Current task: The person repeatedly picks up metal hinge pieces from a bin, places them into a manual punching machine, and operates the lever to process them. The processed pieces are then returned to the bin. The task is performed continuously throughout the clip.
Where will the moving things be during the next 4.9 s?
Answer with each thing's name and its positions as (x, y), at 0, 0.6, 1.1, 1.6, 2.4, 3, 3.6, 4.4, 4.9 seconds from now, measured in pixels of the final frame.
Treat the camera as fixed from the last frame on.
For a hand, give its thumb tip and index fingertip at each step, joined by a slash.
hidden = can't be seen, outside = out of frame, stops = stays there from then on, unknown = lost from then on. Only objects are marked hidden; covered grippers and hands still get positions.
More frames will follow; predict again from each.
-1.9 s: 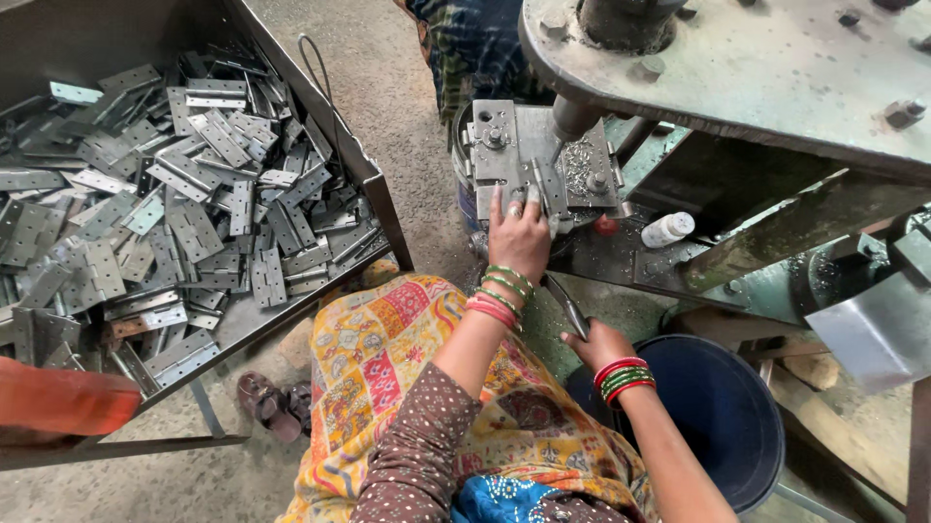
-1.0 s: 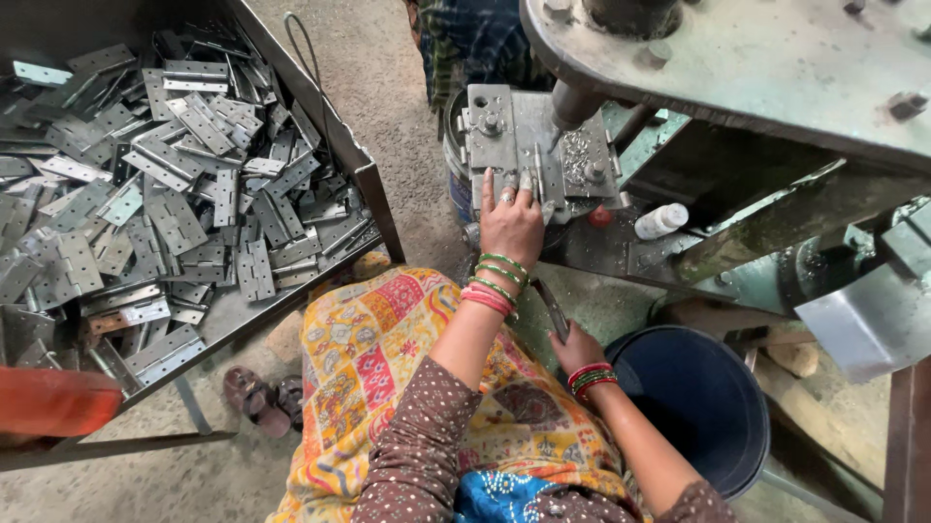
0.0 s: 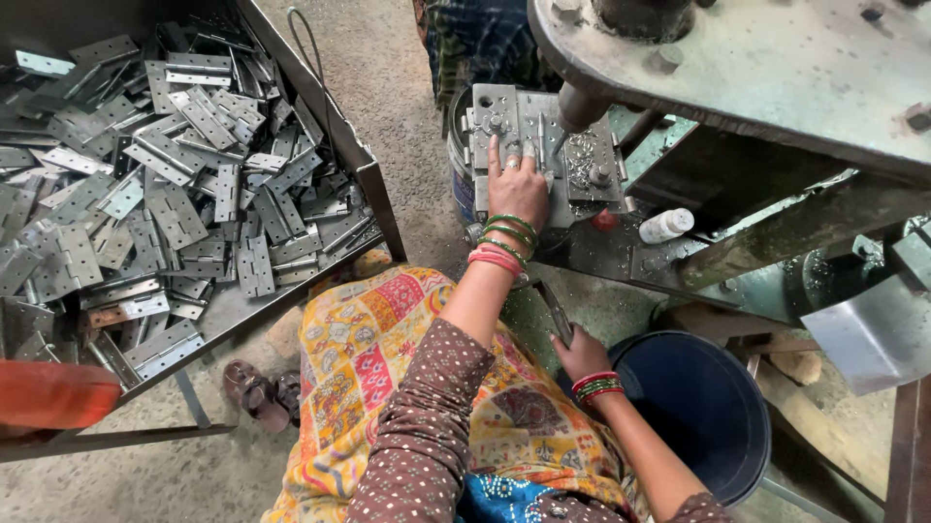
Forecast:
metal machine lever handle: (557, 315) (558, 314) (574, 294) (582, 300) (568, 308) (564, 309) (561, 315) (568, 308) (572, 303)
steel hinge: (255, 266) (255, 266) (255, 266) (245, 259) (543, 189) (537, 180) (540, 182) (535, 145) (540, 140)
left hand: (536, 178)/(532, 177) (536, 170)/(534, 172) (379, 217)/(368, 187) (246, 269)/(227, 261) (543, 227)/(538, 203) (542, 205)/(534, 189) (542, 207)/(536, 189) (537, 179)/(531, 182) (537, 184)/(534, 185)
right hand: (552, 333)/(569, 334) (556, 333)/(572, 333) (570, 325)/(598, 329) (575, 328)/(601, 338) (560, 331)/(581, 328) (558, 330)/(578, 332) (558, 335)/(575, 333) (564, 337)/(584, 344) (565, 332)/(588, 333)

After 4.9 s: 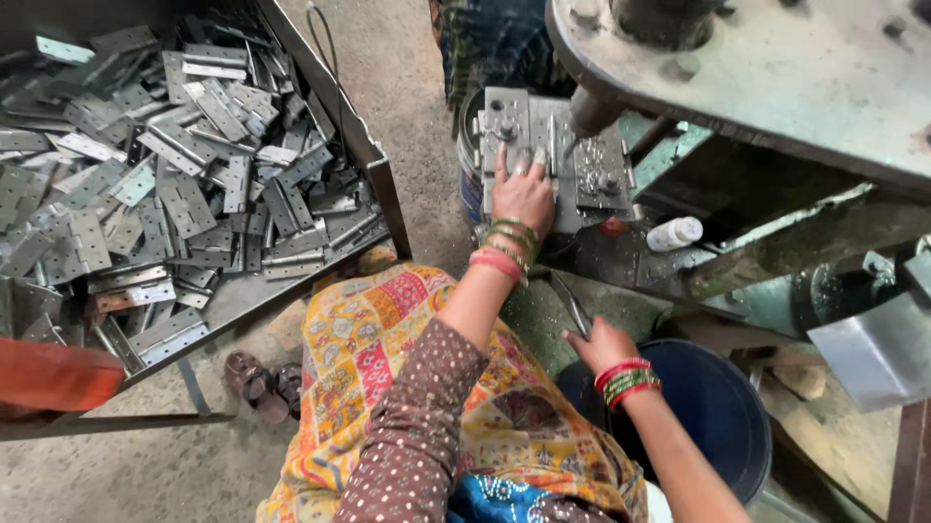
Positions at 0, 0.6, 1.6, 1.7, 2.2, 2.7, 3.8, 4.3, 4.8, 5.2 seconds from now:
metal machine lever handle: (575, 309) (574, 316) (573, 308) (573, 311) (569, 314) (571, 311) (561, 317) (557, 325) (574, 304) (585, 306)
steel hinge: (548, 145) (547, 147) (529, 189) (536, 191) (548, 180) (549, 169) (546, 147) (546, 132) (556, 127) (556, 127)
left hand: (544, 189)/(541, 190) (544, 191)/(538, 193) (524, 206)/(506, 178) (549, 225)/(519, 195) (546, 209)/(539, 194) (548, 205)/(542, 198) (544, 195)/(541, 187) (542, 186)/(537, 188) (333, 206)/(318, 186) (233, 197)/(215, 180)
right hand: (566, 338)/(590, 340) (567, 340)/(589, 343) (563, 333)/(589, 334) (564, 334)/(589, 334) (560, 338)/(580, 343) (563, 339)/(586, 340) (558, 338)/(574, 335) (550, 342)/(566, 336) (567, 331)/(595, 340) (575, 333)/(595, 341)

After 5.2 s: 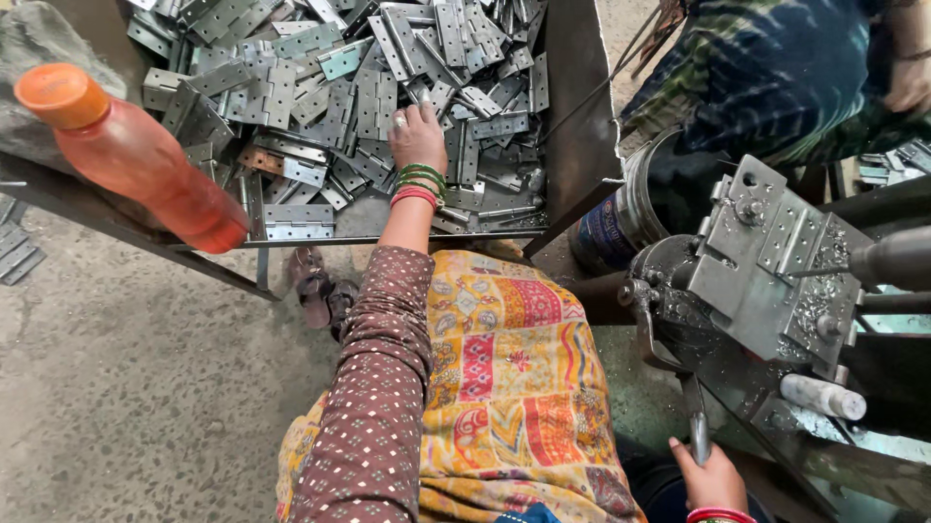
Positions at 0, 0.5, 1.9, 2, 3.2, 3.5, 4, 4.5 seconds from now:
metal machine lever handle: (695, 418) (695, 420) (700, 422) (699, 421) (666, 419) (663, 415) (671, 420) (653, 410)
steel hinge: (431, 99) (419, 108) (750, 297) (750, 298) (779, 282) (781, 281) (786, 260) (786, 268)
left hand: (428, 123)/(422, 99) (422, 136)/(422, 116) (717, 331)/(749, 274) (729, 334)/(752, 290) (770, 309)/(765, 297) (763, 319)/(755, 309) (766, 295)/(754, 290) (760, 304)/(750, 300)
right hand: (672, 440)/(685, 457) (673, 440)/(684, 459) (679, 445)/(698, 462) (679, 446)/(699, 462) (650, 437)/(667, 446) (647, 435)/(662, 444) (656, 432)/(669, 444) (641, 428)/(655, 430)

